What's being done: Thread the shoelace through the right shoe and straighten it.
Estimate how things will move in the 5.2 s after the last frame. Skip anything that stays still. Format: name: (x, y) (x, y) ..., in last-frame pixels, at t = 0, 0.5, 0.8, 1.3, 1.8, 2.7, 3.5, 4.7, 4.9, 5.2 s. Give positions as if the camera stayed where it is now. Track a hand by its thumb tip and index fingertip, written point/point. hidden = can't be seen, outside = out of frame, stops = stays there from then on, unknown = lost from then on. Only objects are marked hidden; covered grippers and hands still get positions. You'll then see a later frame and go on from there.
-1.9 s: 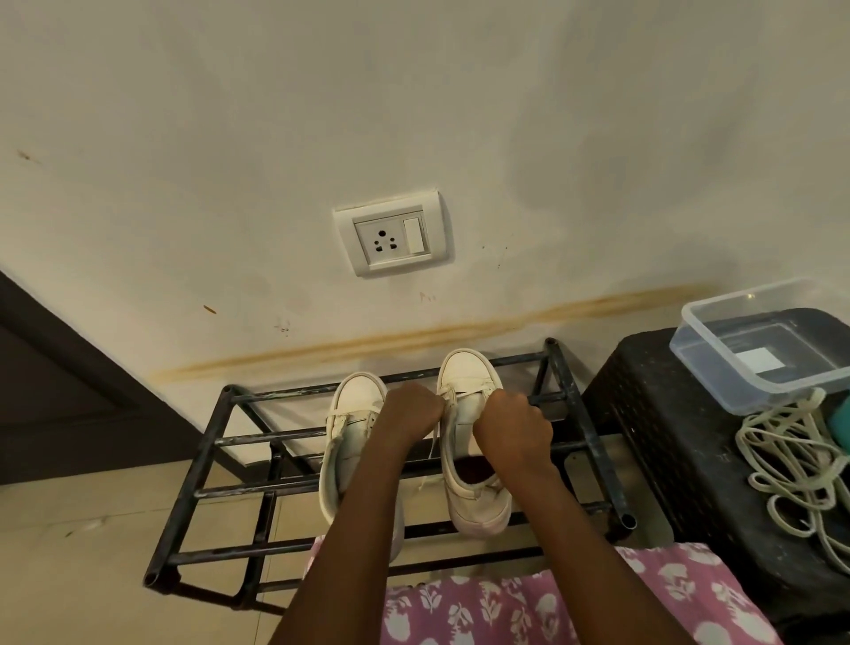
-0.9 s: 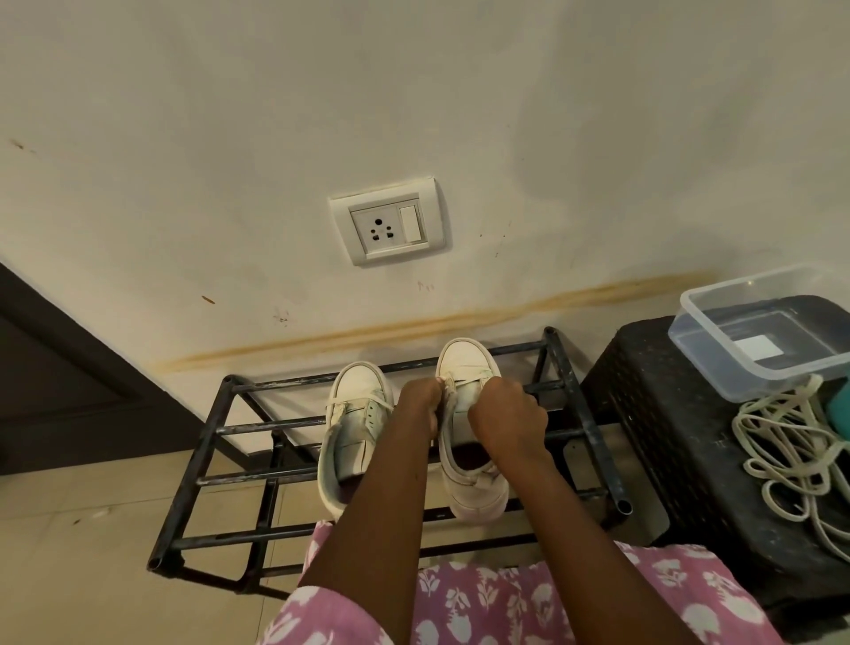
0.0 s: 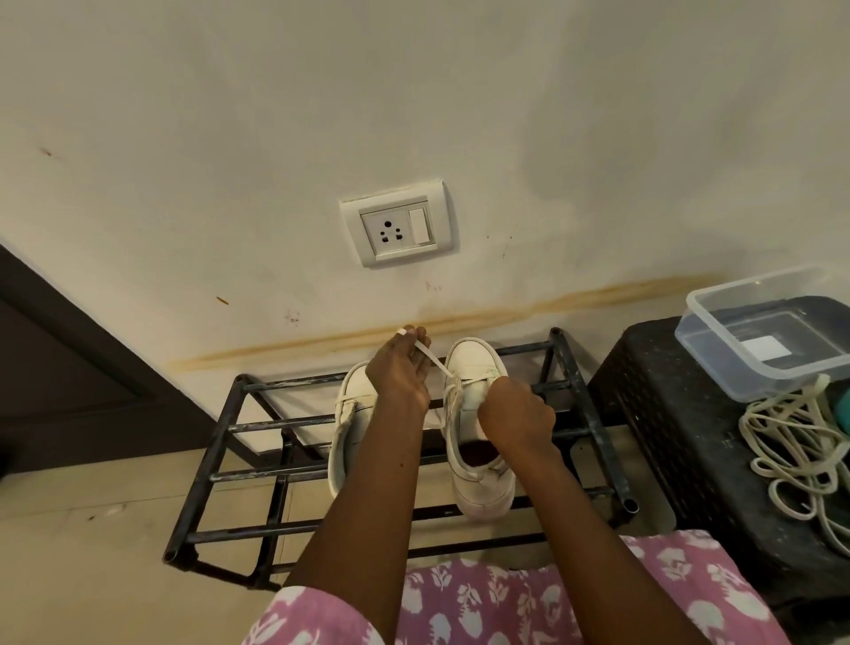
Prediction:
white sneaker: (475, 428) (473, 434) (473, 434) (473, 434) (466, 442) (474, 429) (480, 428) stops
white shoelace: (434, 359) (431, 301) (413, 267) (376, 244) (343, 210) (425, 393) (488, 378) (500, 381) (523, 374) (548, 374)
left hand: (420, 333)/(421, 330) (426, 222)/(437, 223) (385, 143)/(394, 141) (309, 43)/(320, 43) outside (411, 221)/(431, 231) (470, 372)/(477, 375) (484, 373)/(489, 374) (475, 371)/(482, 371) (477, 374)/(487, 372)
right hand: (492, 398)/(494, 399) (417, 255)/(413, 258) (413, 239)/(397, 243) (419, 340)/(414, 337) (432, 365)/(432, 362) (511, 361)/(492, 352) (504, 380)/(504, 392) (508, 382)/(499, 378) (556, 372)/(550, 367) (631, 336)/(632, 333)

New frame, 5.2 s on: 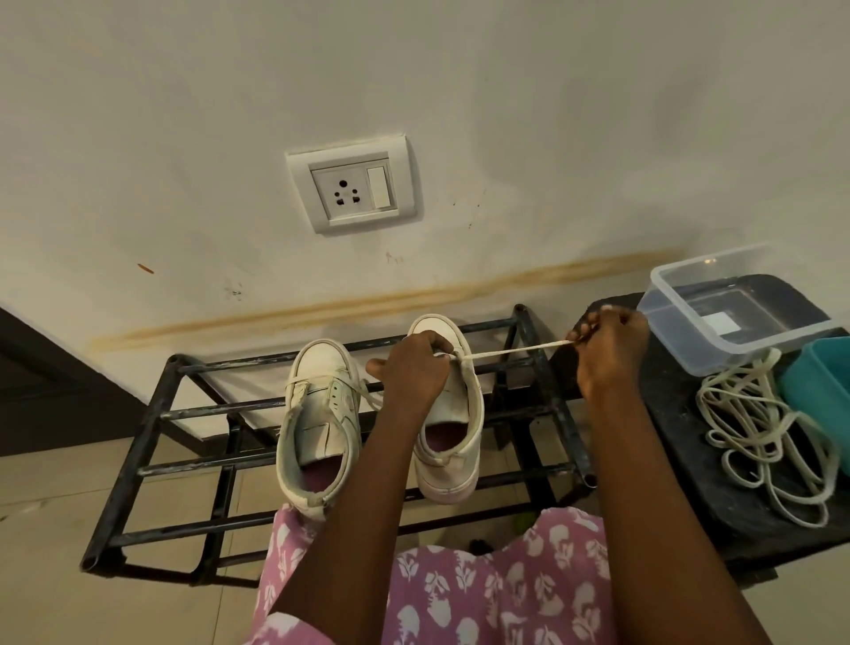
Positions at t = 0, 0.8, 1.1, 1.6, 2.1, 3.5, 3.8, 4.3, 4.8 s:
white shoelace: (515, 351) (541, 340) (507, 383) (502, 367) (474, 360) (452, 361) (440, 360) (423, 364) (405, 347)
left hand: (442, 351)/(452, 349) (424, 361)/(444, 344) (426, 361)/(449, 346) (428, 360)/(443, 341) (427, 360)/(441, 339) (427, 354)/(420, 347) (412, 370)/(410, 378) (404, 372)/(397, 395) (394, 325)/(402, 337)
right hand: (599, 311)/(600, 308) (658, 312)/(670, 323) (498, 343)/(504, 365) (525, 337)/(527, 355) (468, 357)/(463, 356) (476, 348)/(467, 349) (480, 361)/(467, 361) (448, 354)/(448, 349) (417, 352)/(424, 327)

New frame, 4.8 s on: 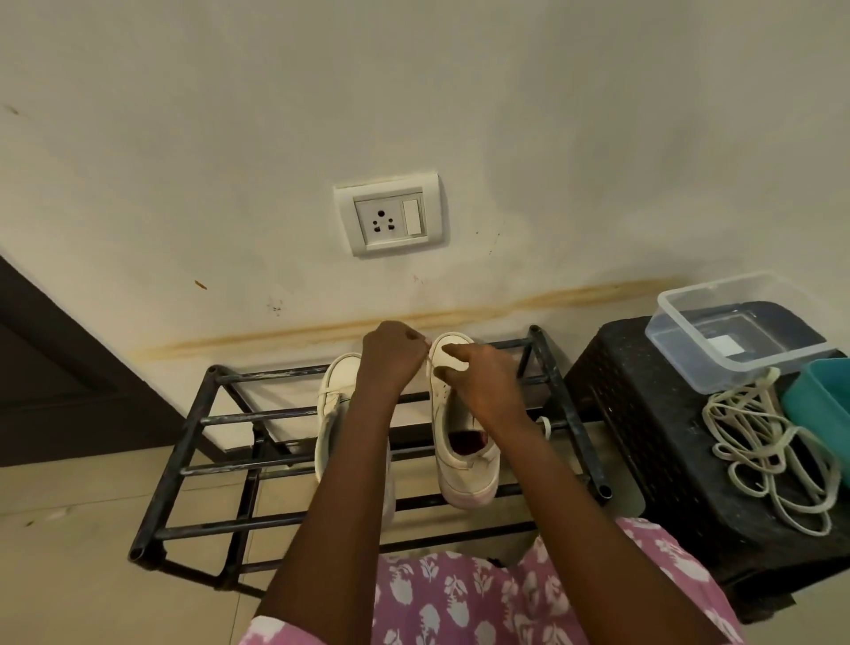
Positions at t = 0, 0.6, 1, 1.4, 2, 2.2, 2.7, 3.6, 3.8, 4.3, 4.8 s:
white shoelace: (430, 359) (418, 310) (421, 264) (432, 244) (452, 273) (438, 297) (448, 273) (464, 371) (469, 371) (495, 371) (493, 374)
left hand: (421, 339)/(427, 351) (418, 322)/(427, 315) (417, 258)/(433, 259) (373, 330)/(383, 337) (464, 199)/(487, 193) (454, 198)/(476, 213) (395, 284)/(410, 295) (460, 357)/(463, 361) (464, 363)/(464, 366) (480, 369)/(480, 374) (482, 369)/(480, 368)
right hand: (440, 365)/(446, 342) (422, 266)/(415, 258) (443, 163)/(442, 153) (504, 117)/(494, 112) (459, 166)/(456, 155) (462, 177)/(462, 166) (503, 249)/(509, 243) (459, 382)/(478, 376) (477, 376)/(480, 373) (511, 389)/(506, 380) (502, 390)/(494, 383)

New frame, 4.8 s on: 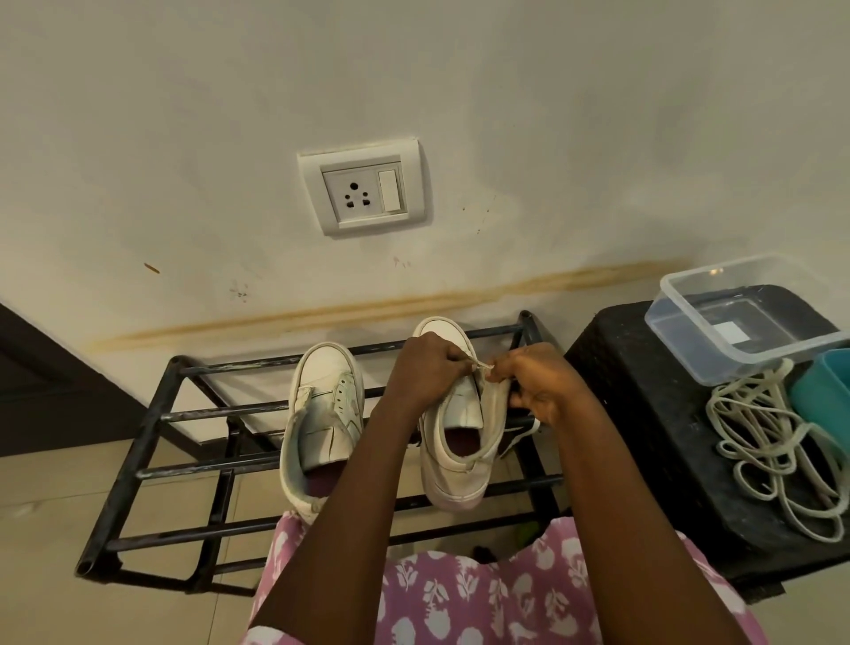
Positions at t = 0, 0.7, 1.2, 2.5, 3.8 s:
white shoelace: (481, 366) (475, 366) (528, 355) (439, 371) (490, 393)
left hand: (469, 361)/(467, 359) (466, 361)/(460, 361) (445, 352)/(441, 357) (413, 329)/(427, 342) (416, 332)/(419, 320)
right hand: (490, 383)/(482, 376) (482, 367)/(479, 369) (603, 338)/(603, 329) (471, 370)/(466, 363) (483, 375)/(474, 374)

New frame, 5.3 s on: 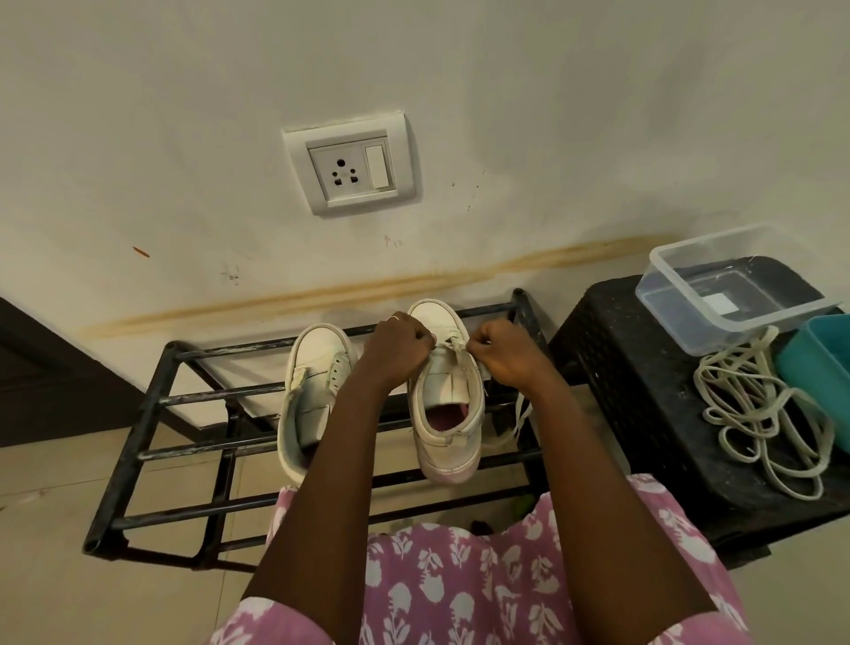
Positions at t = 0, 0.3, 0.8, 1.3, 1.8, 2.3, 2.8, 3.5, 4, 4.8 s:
white shoelace: (458, 344) (485, 349) (484, 369) (465, 346) (489, 353) (481, 333) (492, 307) (540, 259) (550, 266) (565, 200)
left hand: (430, 334)/(428, 339) (437, 334)/(431, 342) (437, 333)/(435, 339) (455, 333)/(458, 330) (452, 332)/(449, 333) (454, 325)/(457, 328) (478, 314)/(483, 317) (523, 226)/(527, 232) (562, 270)/(546, 260) (532, 319)/(527, 319)
right hand: (464, 342)/(473, 363) (497, 340)/(493, 352) (498, 357)/(488, 360) (471, 348)/(466, 347) (489, 348)/(478, 345) (497, 319)/(494, 317) (494, 287)/(526, 282) (518, 203)/(552, 193) (548, 152)/(584, 127) outside

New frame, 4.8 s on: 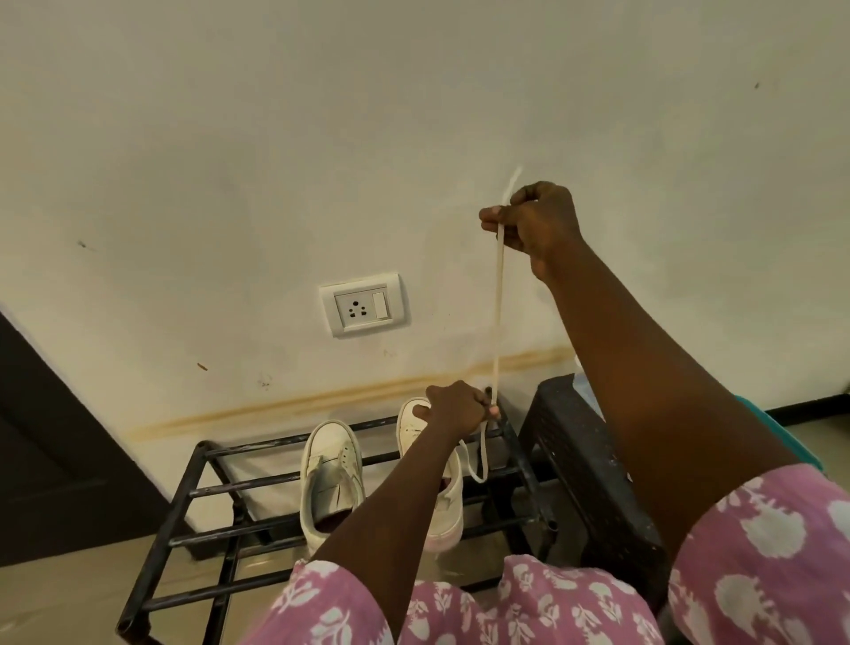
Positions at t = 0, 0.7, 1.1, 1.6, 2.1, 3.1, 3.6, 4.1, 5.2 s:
white sneaker: (441, 476) (441, 476) (430, 470) stops
white shoelace: (498, 326) (494, 321) (505, 439) (500, 434) (500, 439) (410, 435) (386, 428) (386, 434) (400, 439)
left hand: (491, 406)/(489, 407) (484, 418)/(475, 399) (424, 430)/(403, 453) (395, 443)/(397, 452) (392, 443)/(396, 444) (401, 441)/(401, 438) (364, 422)/(373, 414) (355, 421)/(351, 422) (377, 437)/(372, 439)
right hand: (498, 220)/(515, 202) (511, 183)/(516, 162) (457, 362)/(447, 356) (426, 422)/(415, 421) (424, 428)/(415, 427) (421, 433)/(413, 427) (440, 436)/(461, 427) (448, 440)/(457, 451) (450, 442)/(459, 446)

